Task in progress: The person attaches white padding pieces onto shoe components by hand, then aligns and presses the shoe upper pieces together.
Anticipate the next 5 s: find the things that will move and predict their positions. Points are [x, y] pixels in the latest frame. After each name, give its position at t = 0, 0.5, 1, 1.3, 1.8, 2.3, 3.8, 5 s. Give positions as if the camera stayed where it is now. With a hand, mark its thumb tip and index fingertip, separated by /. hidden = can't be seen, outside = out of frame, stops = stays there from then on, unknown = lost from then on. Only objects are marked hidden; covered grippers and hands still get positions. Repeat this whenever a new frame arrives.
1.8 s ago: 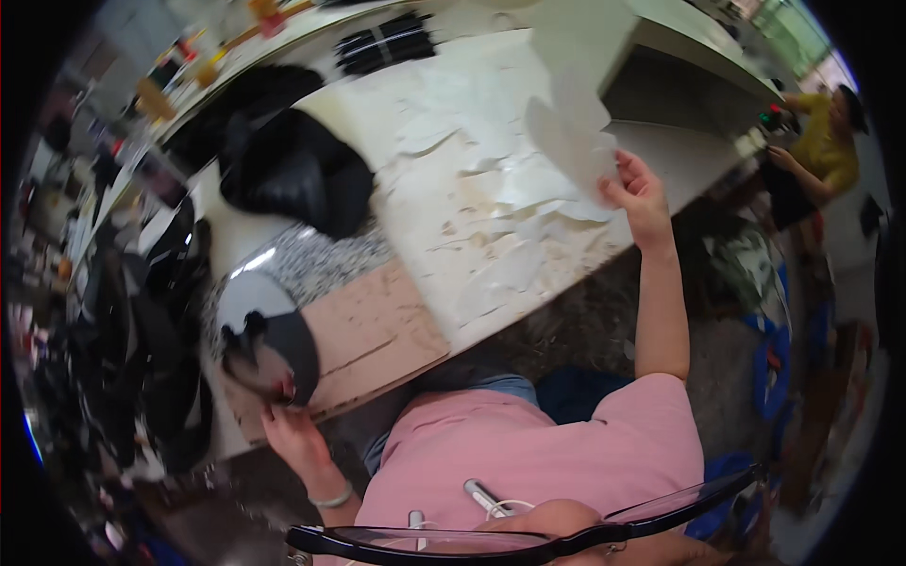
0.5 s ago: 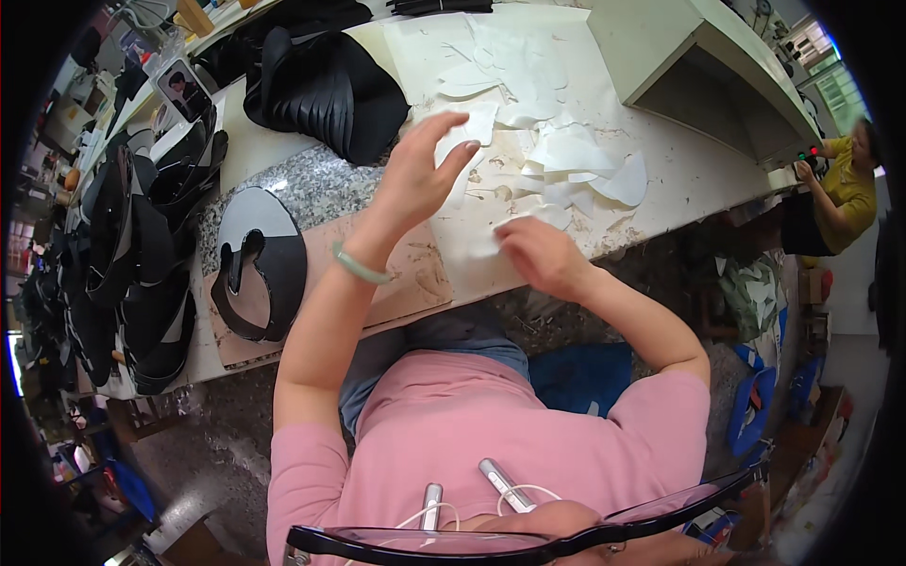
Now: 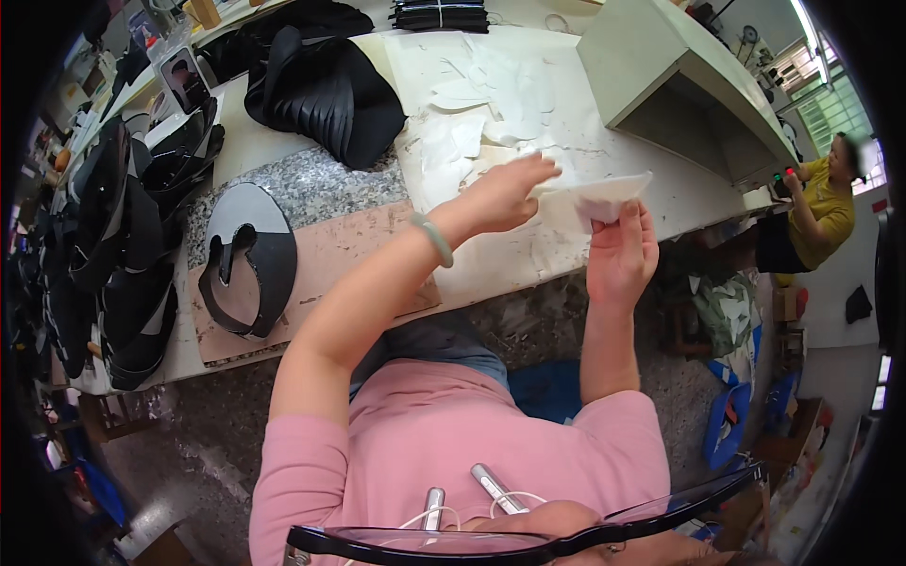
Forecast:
black and grey shoe upper: [251, 259] [251, 259] [251, 259] [251, 259] [271, 228] [278, 202] [258, 260] [216, 262]
long white padding piece: [595, 201] [515, 225] [357, 304] [338, 317] [330, 300] [337, 246] [311, 307] [272, 290]
left hand: [529, 200]/[554, 172] [494, 250]/[497, 236] [332, 342]/[313, 302] [320, 337]/[321, 323] [281, 303]/[278, 305] [297, 280]/[315, 273] [315, 335]/[319, 319] [277, 301]/[268, 282]
right hand: [640, 210]/[622, 189] [564, 215]/[539, 190] [363, 289]/[353, 277] [341, 301]/[331, 291] [321, 297]/[309, 256] [318, 247]/[320, 202] [298, 303]/[298, 255] [309, 314]/[303, 242]

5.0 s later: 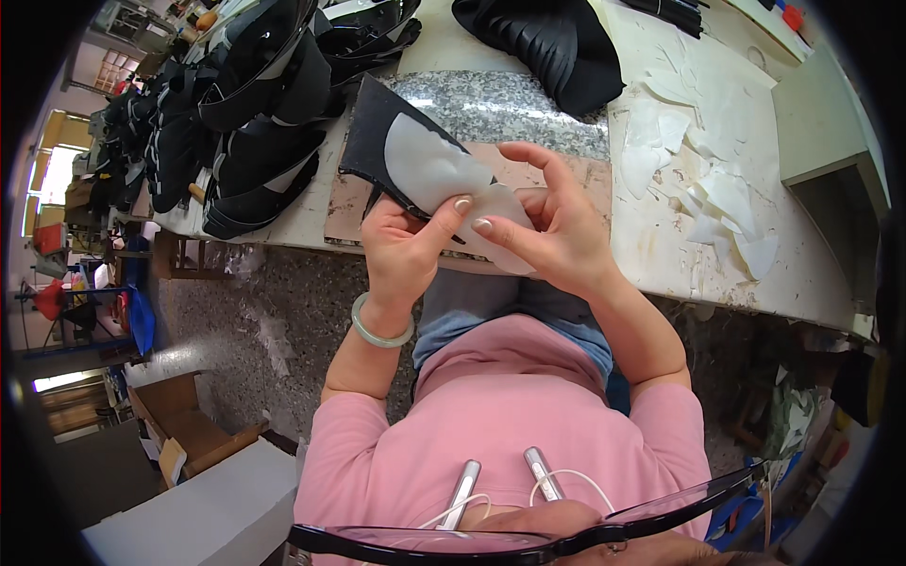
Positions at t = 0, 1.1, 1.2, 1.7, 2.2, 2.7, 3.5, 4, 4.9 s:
black and grey shoe upper: [389, 141] [428, 117] [434, 110] [474, 74] [502, 73] [548, 61] [581, 92] [558, 43] [514, 168]
long white padding piece: [456, 191] [470, 180] [471, 176] [514, 109] [546, 88] [550, 32] [549, 103] hidden hidden
left hand: [460, 204]/[455, 180] [472, 184]/[470, 159] [473, 177]/[471, 151] [505, 110]/[505, 103] [532, 88]/[538, 72] [550, 38]/[549, 26] [551, 117]/[527, 63] [520, 62]/[519, 25] [443, 133]/[460, 74]
right hand: [487, 231]/[506, 157] [491, 214]/[509, 147] [490, 209]/[509, 141] [511, 136]/[541, 80] [533, 121]/[540, 101] [549, 83]/[550, 83] [607, 80]/[595, 68] [599, 61]/outside [536, 95]/[533, 75]

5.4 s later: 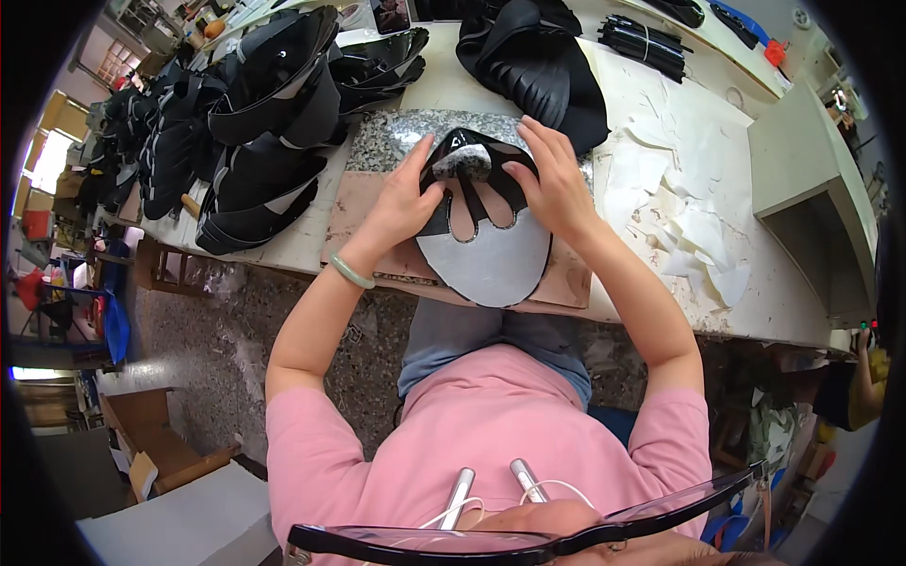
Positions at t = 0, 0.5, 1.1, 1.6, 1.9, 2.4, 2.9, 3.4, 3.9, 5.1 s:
black and grey shoe upper: [481, 219] [500, 222] [481, 206] stops
half-moon white padding piece: [704, 233] [704, 233] [697, 234] [675, 279] [548, 256] [496, 277] [495, 280] [492, 284] [501, 265] [501, 265]
left hand: [434, 183]/[431, 140] [525, 200]/[538, 160] [660, 237]/[662, 233] [654, 202]/[646, 243] [522, 246]/[525, 238] [470, 275]/[460, 252] [470, 277]/[456, 252] [458, 306]/[479, 282] [481, 288]/[479, 235] [503, 239]/[499, 206]
right hand: [513, 179]/[516, 144] [623, 232]/[638, 202] [728, 243]/[724, 241] [743, 270]/[720, 269] [577, 259]/[565, 214] [519, 275]/[517, 226] [517, 279]/[512, 230] [537, 306]/[510, 291] [594, 87]/[597, 80] [577, 49]/[581, 40]

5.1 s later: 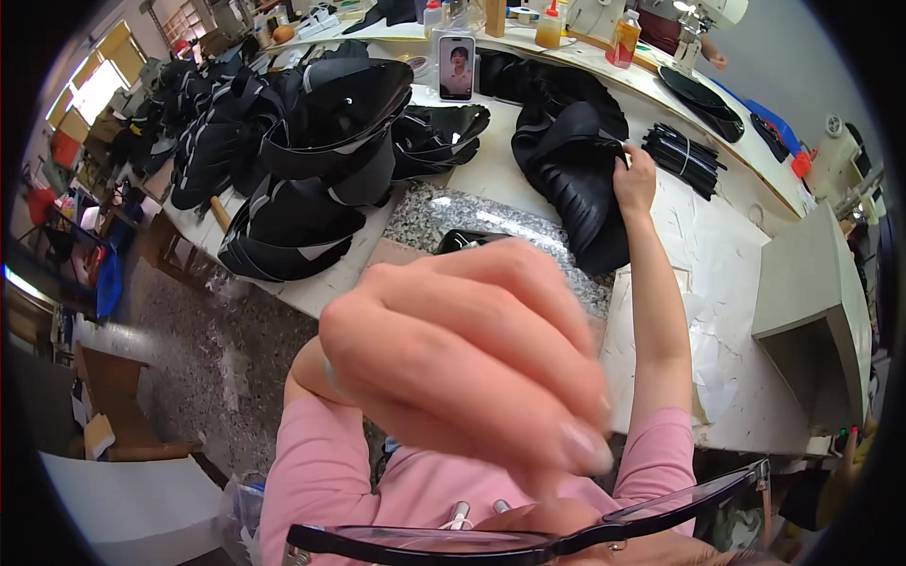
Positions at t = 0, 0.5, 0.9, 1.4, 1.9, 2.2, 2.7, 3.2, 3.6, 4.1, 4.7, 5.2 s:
black and grey shoe upper: [467, 242] [467, 242] [467, 242] [467, 242] [467, 242] [467, 242] [499, 332] [477, 322] [478, 315] [476, 310] [467, 306] [466, 307]
half-moon white padding piece: [509, 361] [509, 361] [509, 361] [509, 361] [509, 361] [509, 361] [514, 341] [482, 348] [495, 339] [495, 335] [481, 334] [478, 338]
black shoe lining piece: [580, 134] [584, 156] [589, 195] [612, 224] [570, 331] [566, 342] [635, 362] [499, 294] [488, 280] [487, 276] [504, 285] [504, 289]
left hand: [558, 425]/[570, 423] [642, 309]/[679, 282] [590, 224]/[583, 189] [570, 224]/[575, 199] [570, 258]/[578, 262] [551, 292]/[561, 280] [454, 245]/[453, 217] [433, 209]/[445, 204] [433, 207]/[446, 203] [438, 211]/[445, 203] [428, 208]/[443, 196] [436, 210]/[440, 199]
right hand: [619, 157]/[624, 149] [605, 194]/[607, 196] [601, 193]/[605, 186] [659, 211]/[664, 194] [578, 328]/[592, 304] [604, 301]/[607, 272] [593, 275]/[568, 266] [458, 228]/[455, 223] [456, 225]/[455, 219] [448, 220]/[451, 210] [446, 213]/[447, 211] [456, 218]/[463, 208]

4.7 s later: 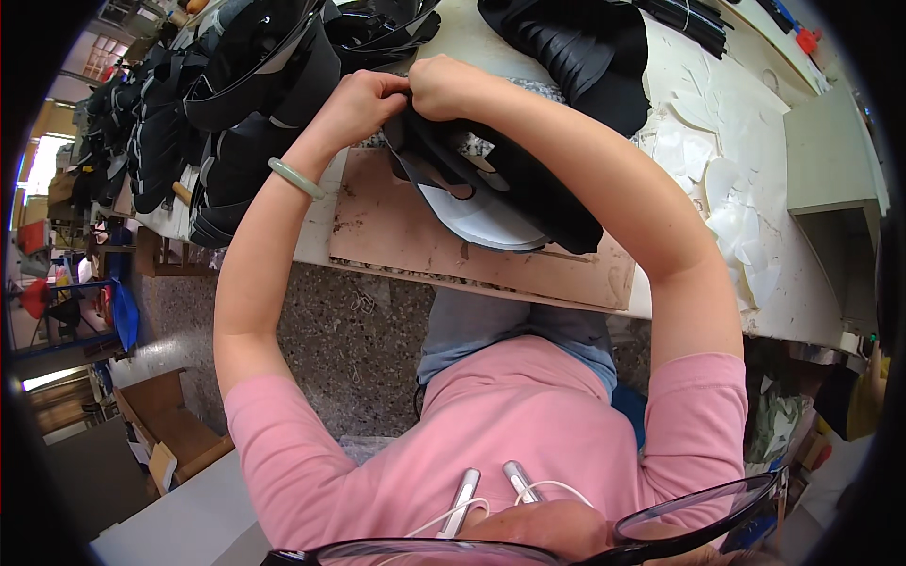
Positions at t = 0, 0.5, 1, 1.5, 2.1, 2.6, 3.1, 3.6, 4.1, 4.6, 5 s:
black and grey shoe upper: [467, 201] [465, 203] [484, 168] [485, 182] [486, 174] [493, 193] [490, 229] [508, 285] [494, 301] [498, 300] [512, 128]
half-moon white padding piece: [495, 226] [493, 233] [548, 200] [548, 218] [552, 188] [549, 205] hidden hidden hidden hidden hidden
black shoe lining piece: [510, 167] [510, 171] [512, 142] [506, 153] [494, 143] [493, 165] [470, 199] [514, 241] [491, 265] [490, 273] [506, 141]
left hand: [398, 100]/[413, 82] [408, 99]/[410, 86] [412, 103]/[424, 97] [404, 126]/[424, 121] [425, 140]/[436, 127] [458, 147]/[448, 132] [449, 173]/[458, 165] [449, 259]/[469, 227] [445, 257]/[452, 252] [465, 245]/[456, 248] [482, 91]/[490, 74]
right hand: [420, 99]/[422, 97] [433, 101]/[440, 89] [435, 102]/[458, 89] [428, 130]/[453, 112] [464, 124]/[471, 103] [467, 133]/[476, 108] [484, 155]/[491, 144] [506, 214]/[518, 200] [474, 230]/[487, 212] [472, 240]/[480, 216] [572, 170]/[581, 153]

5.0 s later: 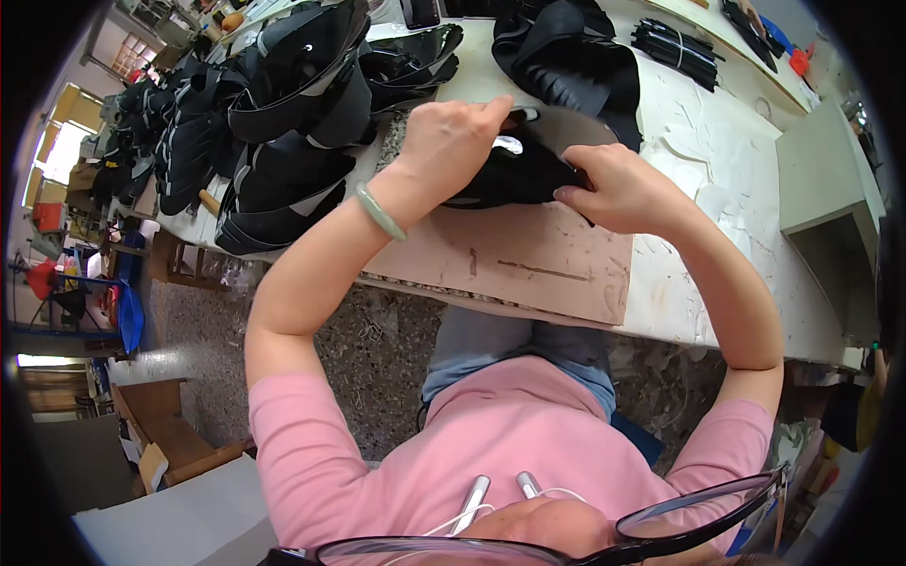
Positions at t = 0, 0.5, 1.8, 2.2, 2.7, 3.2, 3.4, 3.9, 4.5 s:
black and grey shoe upper: [517, 158] [497, 151] [503, 163] [502, 151] [504, 198] [507, 207] [515, 201] [516, 188] [515, 192]
black shoe lining piece: [512, 173] [497, 143] [519, 151] [512, 146] [547, 214] [500, 233] [491, 226] [467, 208] [481, 228]
left hand: [493, 128]/[500, 114] [440, 178]/[430, 151] [424, 220]/[406, 182] [437, 210]/[416, 183] [421, 240]/[412, 185] [427, 242]/[420, 189] [432, 236]/[423, 184] [436, 223]/[427, 185] [430, 229]/[433, 184]
right hand: [569, 198]/[577, 183] [557, 116]/[514, 119] [457, 199]/[472, 177] [457, 196]/[486, 193] [448, 221]/[445, 225] [440, 233]/[437, 237] [438, 231]/[438, 224] [448, 212]/[453, 206] [486, 211]/[478, 198]

